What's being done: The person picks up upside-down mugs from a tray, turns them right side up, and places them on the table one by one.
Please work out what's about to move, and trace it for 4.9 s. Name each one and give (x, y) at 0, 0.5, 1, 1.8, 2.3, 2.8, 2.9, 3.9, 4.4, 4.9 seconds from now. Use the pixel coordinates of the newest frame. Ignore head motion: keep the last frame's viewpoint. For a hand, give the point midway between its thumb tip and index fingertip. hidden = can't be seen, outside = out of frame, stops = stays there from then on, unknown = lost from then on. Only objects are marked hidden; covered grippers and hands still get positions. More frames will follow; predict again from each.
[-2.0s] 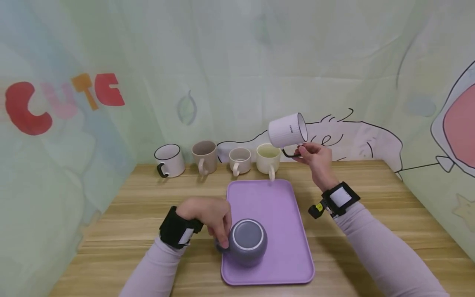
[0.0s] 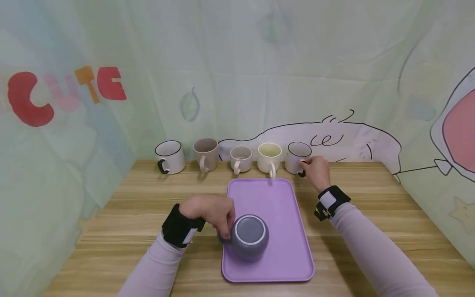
dark blue-grey mug: (249, 238) (250, 232) (258, 226) (266, 192) (266, 167) (262, 156) (262, 154) (250, 141) (242, 143) (243, 145)
left hand: (216, 233) (218, 221) (231, 217) (240, 184) (236, 166) (233, 161) (232, 159) (228, 155) (237, 166) (239, 169)
right hand: (290, 165) (291, 165) (300, 155) (293, 147) (280, 147) (275, 147) (274, 148) (241, 161) (249, 157) (251, 159)

